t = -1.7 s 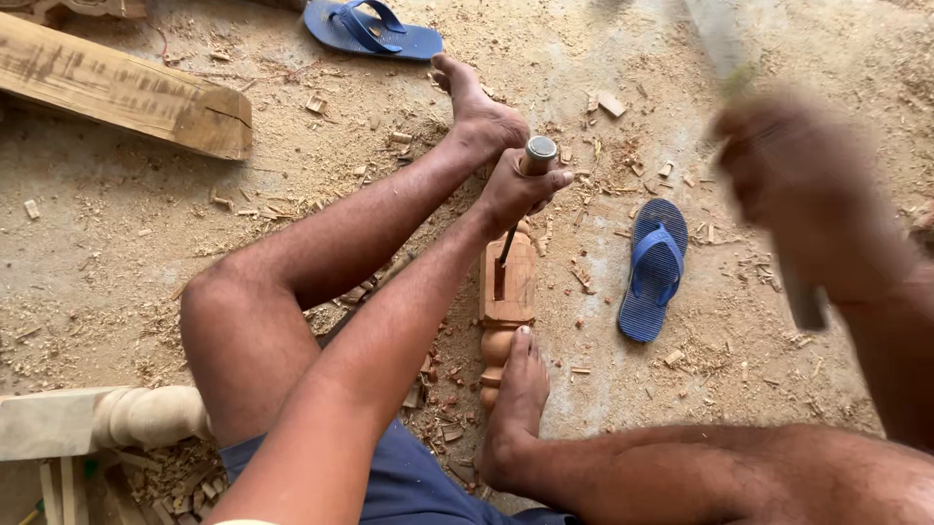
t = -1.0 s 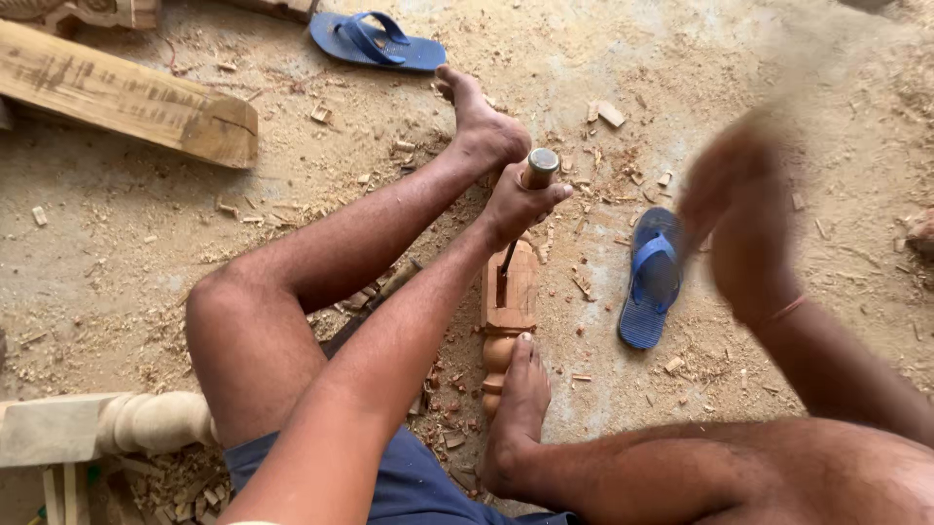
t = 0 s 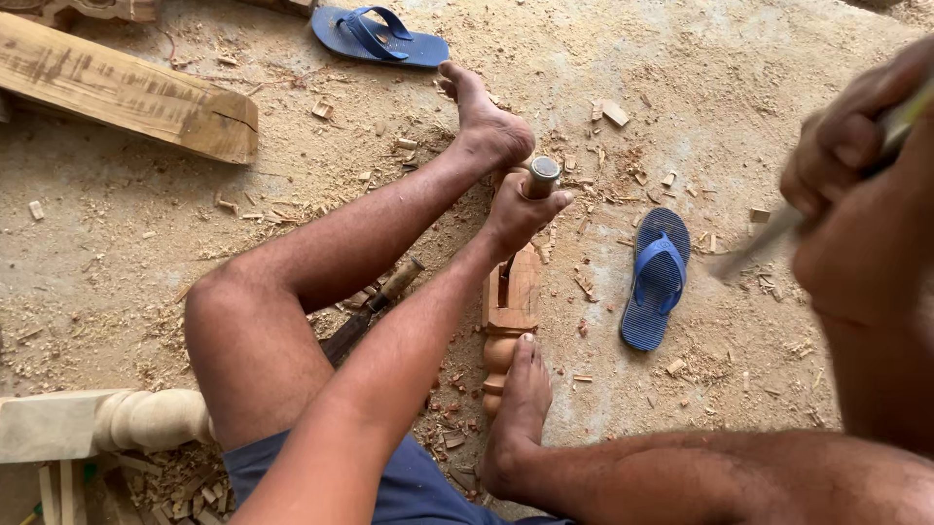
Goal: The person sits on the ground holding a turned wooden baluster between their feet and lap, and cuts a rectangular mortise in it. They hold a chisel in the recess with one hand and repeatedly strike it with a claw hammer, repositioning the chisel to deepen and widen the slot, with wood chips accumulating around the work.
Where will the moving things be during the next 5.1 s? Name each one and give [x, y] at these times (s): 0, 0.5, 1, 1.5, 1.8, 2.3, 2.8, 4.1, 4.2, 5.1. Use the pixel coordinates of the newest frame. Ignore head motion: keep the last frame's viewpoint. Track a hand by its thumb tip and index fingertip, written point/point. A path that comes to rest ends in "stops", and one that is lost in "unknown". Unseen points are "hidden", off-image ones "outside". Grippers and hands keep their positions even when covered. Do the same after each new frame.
steel claw hammer: [897, 124] [859, 105] [630, 239] [609, 182] [773, 62] [642, 131] [624, 63] [670, 75] [600, 139] [597, 146]
metal-capped wooden-handled chisel: [527, 213] [525, 212] [520, 267] [517, 210] [518, 204] [519, 213] [518, 197] [520, 202] stops
left hand: [570, 191]/[545, 207] [568, 195]/[549, 203] [540, 191]/[539, 221] [551, 186]/[540, 191] [556, 183]/[542, 194] [555, 196]/[545, 208] [552, 176]/[547, 181] [553, 184]/[546, 188] stops
right hand: [764, 130]/[730, 184] [718, 149]/[693, 185] [640, 263]/[634, 299] [620, 211]/[628, 243] [718, 73]/[684, 120] [660, 168]/[648, 201] [638, 100]/[648, 141] [664, 92]/[654, 122] [611, 148]/[633, 181] [610, 142]/[623, 178]

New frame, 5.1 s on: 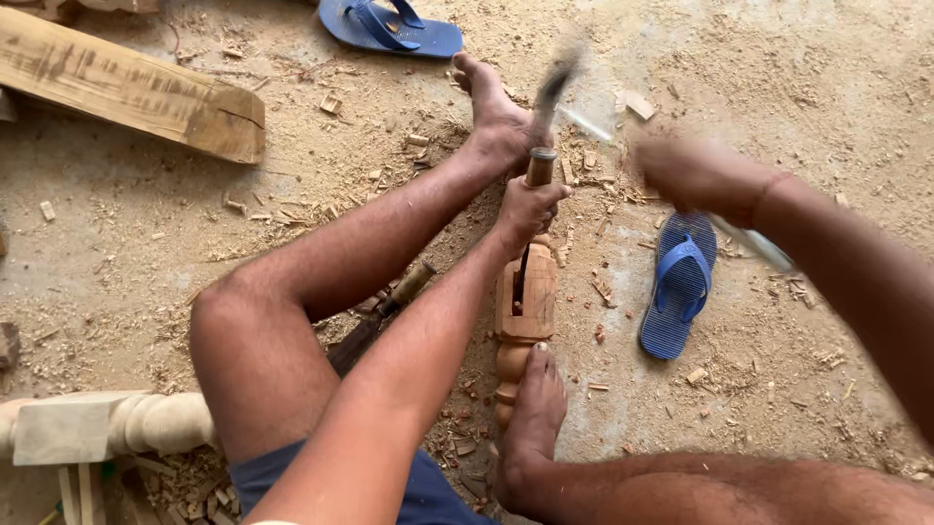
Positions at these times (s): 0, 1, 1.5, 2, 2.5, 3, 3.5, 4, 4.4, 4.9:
steel claw hammer: [620, 146] [640, 251] [652, 257] [646, 263] [652, 268] [651, 269] [725, 180] [672, 163] [664, 173] [758, 99]
metal-capped wooden-handled chisel: [533, 204] [507, 213] [487, 196] [515, 202] [507, 196] [509, 199] [530, 194] [529, 203] [540, 202] [540, 200]
left hand: [571, 188]/[559, 190] [536, 185]/[536, 186] [527, 157]/[520, 152] [545, 171]/[541, 153] [541, 157]/[533, 170] [541, 154]/[538, 170] [572, 161]/[562, 175] [568, 171]/[556, 183] [589, 173]/[565, 191] [588, 172]/[569, 189]
right hand: [634, 142]/[647, 181] [602, 240]/[594, 268] [617, 238]/[609, 266] [609, 246]/[599, 271] [617, 248]/[609, 274] [620, 248]/[610, 274] [720, 212]/[691, 231] [697, 195]/[677, 230] [684, 210]/[686, 247] [733, 154]/[723, 200]

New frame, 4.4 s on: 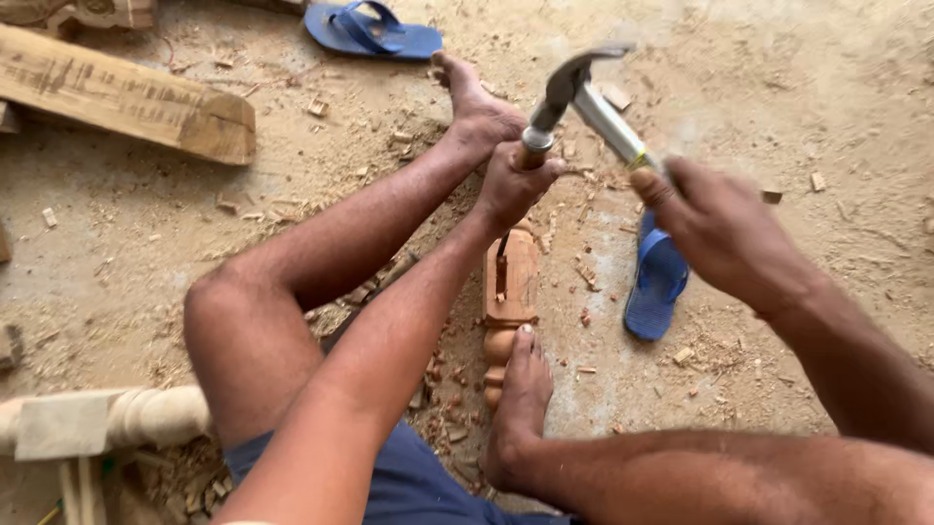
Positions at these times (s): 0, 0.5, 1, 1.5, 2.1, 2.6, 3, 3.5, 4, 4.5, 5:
steel claw hammer: [630, 150] [706, 69] [640, 146] [661, 129] [774, 58] [621, 161] [761, 136] [734, 173] [630, 222] [630, 168] [739, 79]
metal-capped wooden-handled chisel: [520, 190] [520, 188] [523, 192] [530, 191] [530, 190] [525, 204] [509, 187] [510, 206] [523, 227] [521, 203] [521, 192]
left hand: [565, 159]/[544, 177] [564, 158]/[547, 175] [566, 163]/[550, 180] [574, 163]/[558, 179] [573, 167]/[558, 179] [559, 191]/[544, 200] [546, 163]/[533, 176] [552, 176]/[537, 196] [566, 199]/[547, 217] [562, 171]/[545, 188] [560, 167]/[550, 179]
right hand: [651, 184]/[657, 221] [687, 123]/[683, 169] [672, 182]/[668, 219] [684, 164]/[683, 202] [761, 64]/[733, 120] [627, 175]/[642, 213] [763, 160]/[720, 199] [728, 203]/[692, 225] [652, 225]/[641, 254] [647, 181]/[651, 215] [716, 85]/[683, 123]

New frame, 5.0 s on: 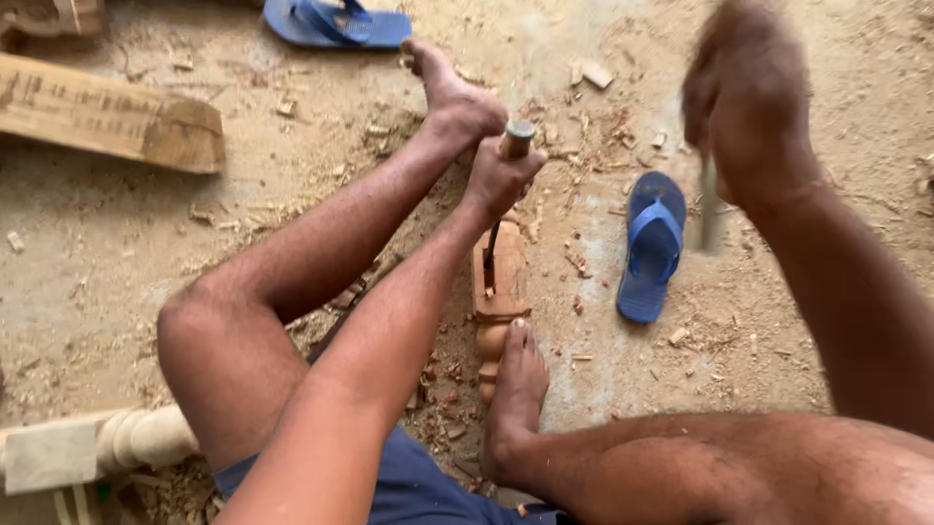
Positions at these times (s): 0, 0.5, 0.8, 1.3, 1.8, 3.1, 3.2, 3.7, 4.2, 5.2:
steel claw hammer: [722, 51] [593, 130] [641, 87] [628, 57] [649, 67] [631, 239] [634, 239] [627, 249] [625, 252] [691, 292]
metal-capped wooden-handled chisel: [505, 181] [505, 182] [505, 178] [503, 185] [504, 182] [458, 188] [443, 205] [462, 217] [481, 237] [504, 282]
left hand: [544, 152]/[534, 165] [541, 148]/[533, 160] [540, 152]/[534, 161] [538, 154]/[531, 161] [537, 154]/[529, 163] [485, 138]/[482, 138] [469, 150]/[466, 163] [488, 166]/[492, 165] [513, 197]/[505, 221] [544, 283]/[527, 282]
right hand: [699, 59]/[666, 101] [600, 135]/[611, 168] [658, 104]/[661, 144] [635, 104]/[627, 132] [651, 85]/[650, 95] [596, 214]/[589, 240] [600, 215]/[592, 241] [594, 224]/[582, 249] [596, 226]/[584, 251] [667, 320]/[654, 318]

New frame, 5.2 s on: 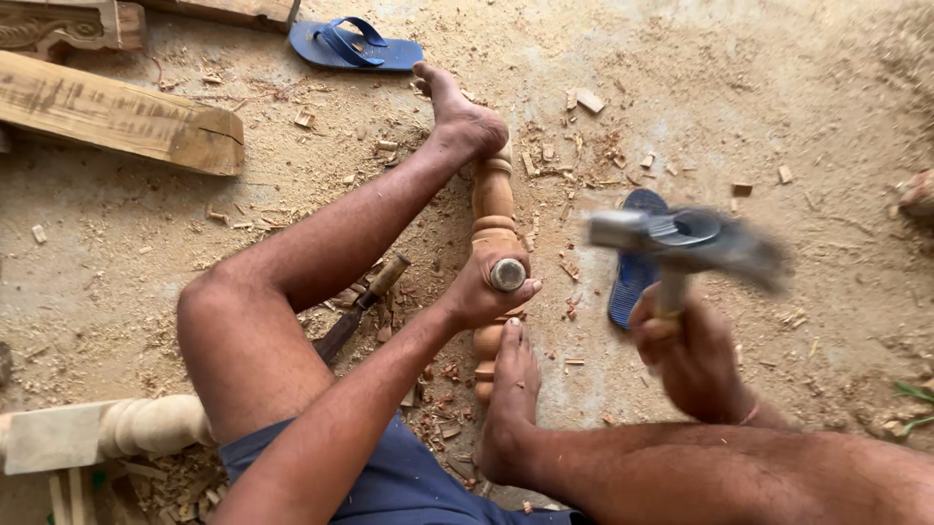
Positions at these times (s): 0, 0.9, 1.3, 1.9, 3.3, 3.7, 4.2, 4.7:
steel claw hammer: [673, 289] [643, 284] [617, 284] [625, 287] [591, 279] [608, 275] [643, 279] [633, 279]
metal-capped wooden-handled chisel: [501, 284] [515, 298] [508, 356] [475, 243] [480, 275] [503, 355] [479, 233] [468, 213]
left hand: [538, 285]/[522, 284] [547, 275]/[535, 291] [526, 400]/[532, 387] [512, 215]/[501, 235] [509, 253]/[513, 241] [523, 394]/[529, 385] [511, 193]/[507, 209] [496, 173]/[493, 184]
right hand: [651, 313]/[640, 315] [604, 290]/[609, 311] [588, 287]/[582, 298] [594, 285]/[592, 300] [600, 307]/[606, 322] [580, 262]/[582, 291] [608, 266]/[609, 291] [599, 272]/[594, 284]

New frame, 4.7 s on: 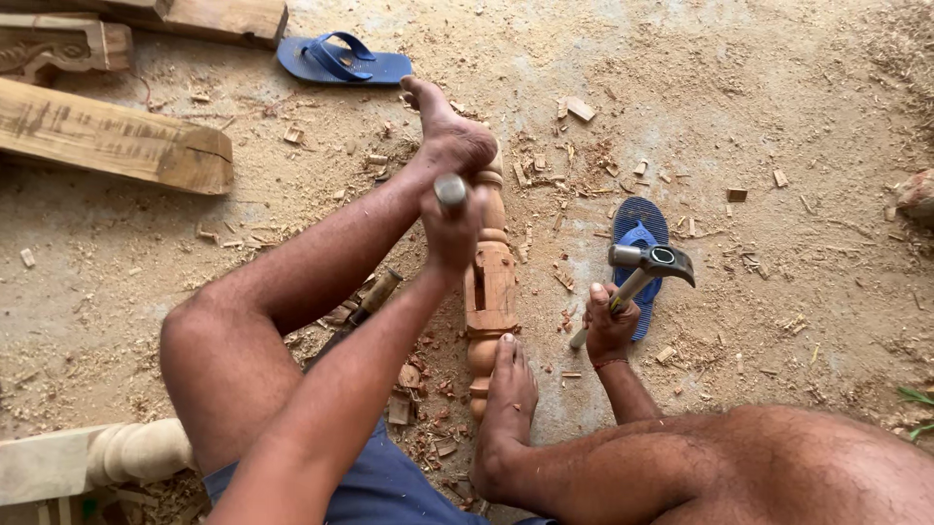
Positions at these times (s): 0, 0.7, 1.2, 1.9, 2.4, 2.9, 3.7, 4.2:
steel claw hammer: [629, 289] [630, 281] [634, 283] [634, 282] [633, 281] [630, 280] [606, 147] [765, 77]
metal-capped wooden-handled chisel: [460, 226] [475, 200] [467, 205] [466, 204] [497, 194] [489, 198] [493, 202] [500, 204]
left hand: [486, 185]/[484, 196] [494, 147]/[490, 148] [494, 167]/[488, 182] [494, 166]/[488, 183] [541, 166]/[528, 190] [529, 163]/[517, 186] [537, 165]/[524, 182] [544, 167]/[533, 185]
right hand: [595, 282]/[590, 295] [591, 274]/[594, 297] [597, 277]/[599, 301] [597, 277]/[598, 303] [597, 276]/[596, 300] [596, 275]/[594, 296] [618, 177]/[620, 208] [738, 105]/[691, 146]

